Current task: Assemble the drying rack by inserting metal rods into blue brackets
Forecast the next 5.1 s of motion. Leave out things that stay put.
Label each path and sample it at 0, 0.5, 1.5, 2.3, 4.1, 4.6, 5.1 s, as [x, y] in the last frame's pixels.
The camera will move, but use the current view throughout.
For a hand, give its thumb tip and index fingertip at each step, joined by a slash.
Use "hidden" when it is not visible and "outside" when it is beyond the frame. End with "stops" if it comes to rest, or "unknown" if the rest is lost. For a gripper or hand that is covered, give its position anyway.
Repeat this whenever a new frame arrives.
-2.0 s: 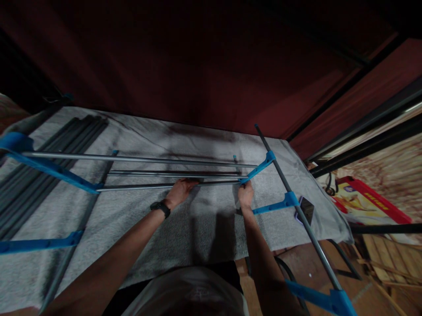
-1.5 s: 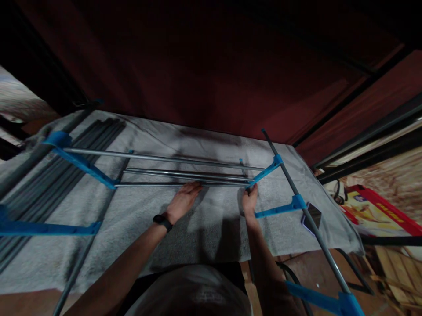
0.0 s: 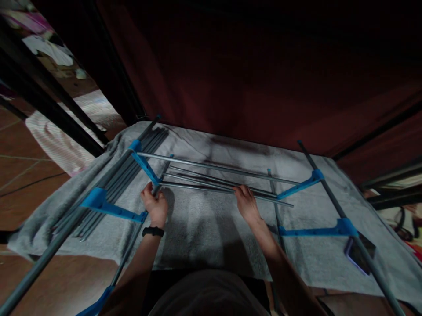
rack side frame with blue brackets: [117, 211] [162, 211] [162, 211] [162, 211] [109, 212] [106, 210] [103, 207]
silver metal rod: [224, 189] [217, 211] [221, 208] stops
left hand: [160, 194]/[153, 183] [166, 200]/[158, 189] [228, 184]/[242, 174] [235, 173]/[247, 166] [157, 181]/[150, 176] unknown
right hand: [240, 197]/[231, 191] [235, 219]/[228, 214] [301, 191]/[313, 184] [299, 185]/[301, 179] [301, 183]/[314, 176] [314, 179]/[315, 169] [314, 176]/[314, 168]

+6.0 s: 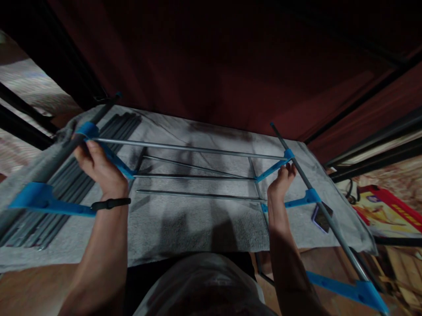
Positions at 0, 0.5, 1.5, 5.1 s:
rack side frame with blue brackets: [70, 211] [78, 211] [77, 214] [134, 207]
silver metal rod: [203, 195] [203, 197] [205, 179] [190, 178]

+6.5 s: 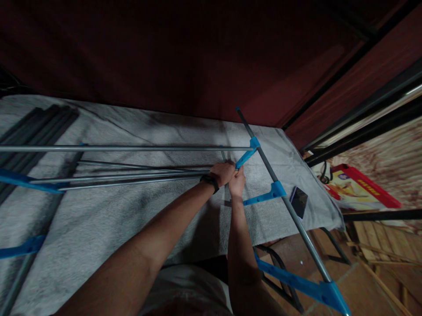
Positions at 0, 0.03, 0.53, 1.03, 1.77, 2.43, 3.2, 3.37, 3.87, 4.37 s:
rack side frame with blue brackets: [13, 251] [13, 251] [13, 251] [13, 251] [13, 251] [13, 251] outside outside outside outside
rack side frame with blue brackets: [261, 198] [261, 198] [260, 196] [260, 197] [260, 199] [265, 201] [271, 207] [270, 205] stops
silver metal rod: [148, 148] [148, 148] [148, 148] [148, 148] [148, 148] [148, 148] [147, 154] [143, 156] [146, 152] [115, 157]
silver metal rod: [152, 176] [152, 176] [152, 176] [152, 176] [152, 176] [152, 176] [152, 177] [149, 179] [153, 176] [132, 182]
silver metal rod: [150, 181] [151, 181] [143, 181] [142, 184] [145, 184] [154, 186] [161, 182] [159, 184] [160, 182] [150, 184]
left hand: [238, 171]/[233, 170] [238, 171]/[233, 169] [229, 170]/[226, 169] [227, 172]/[226, 172] [228, 173]/[228, 172] unknown
right hand: [235, 172]/[233, 169] [235, 172]/[234, 168] [229, 170]/[228, 165] [229, 172]/[228, 168] [228, 173]/[228, 168] [227, 174]/[230, 171] [238, 177]/[239, 173] [237, 177]/[239, 173] [235, 179]/[236, 176] [235, 178]/[232, 178]

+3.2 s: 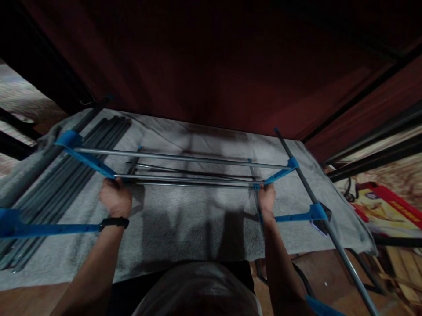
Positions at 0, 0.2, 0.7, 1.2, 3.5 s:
rack side frame with blue brackets: [53, 230] [49, 235] [60, 236] [70, 238] [70, 238]
silver metal rod: [191, 159] [190, 161] [188, 158] [178, 161] [178, 161]
silver metal rod: [193, 179] [190, 180] [189, 178] [180, 182] [180, 182]
silver metal rod: [193, 184] [191, 186] [190, 184] [183, 185] [178, 188]
right hand: [261, 185]/[262, 182] [261, 185]/[261, 182] [259, 187]/[259, 184] [258, 186]/[255, 186] [253, 182]/[251, 186]

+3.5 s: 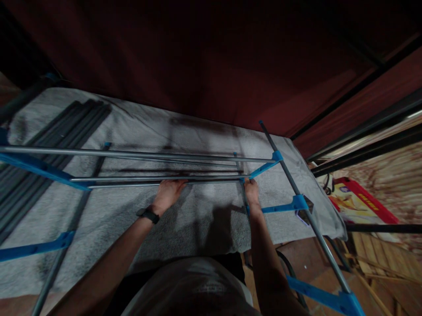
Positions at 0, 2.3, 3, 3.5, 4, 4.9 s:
rack side frame with blue brackets: [30, 250] outside outside outside [42, 244] [42, 244]
silver metal rod: [162, 155] [176, 158] [174, 157] [164, 158] [153, 155] [174, 154]
silver metal rod: [165, 178] [180, 175] [175, 176] [171, 176] [176, 176] [176, 176]
silver metal rod: [168, 183] [181, 182] [177, 183] [171, 181] [176, 183] [176, 183]
left hand: [185, 185]/[188, 182] [90, 189]/[91, 189] [81, 185]/[66, 171] [88, 184]/[72, 172] [100, 203]/[88, 181] [242, 165]/[244, 162]

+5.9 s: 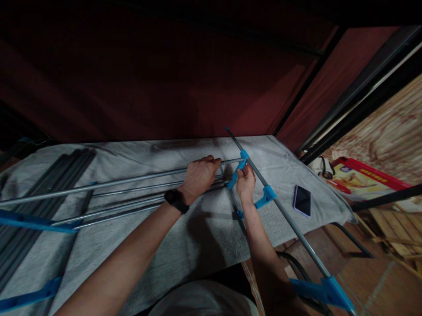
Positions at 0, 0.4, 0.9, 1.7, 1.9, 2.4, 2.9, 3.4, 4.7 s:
rack side frame with blue brackets: [23, 298] [23, 298] [23, 298] [23, 298] [23, 298] [23, 298] outside outside outside
rack side frame with blue brackets: [260, 204] [260, 203] [258, 203] [255, 207] stops
silver metal rod: [145, 176] [145, 176] [142, 177] [134, 182] stops
silver metal rod: [158, 185] [158, 185] [158, 185] [158, 185] [158, 185] [158, 185] [166, 186] [164, 176] [148, 191]
left hand: [217, 167]/[220, 164] [217, 168]/[220, 165] [216, 169]/[219, 166] [202, 201]/[212, 193] [162, 206]/[170, 199] [69, 248]/[57, 242] [75, 238]/[72, 234] [74, 232]/[72, 240] [78, 231]/[71, 241]

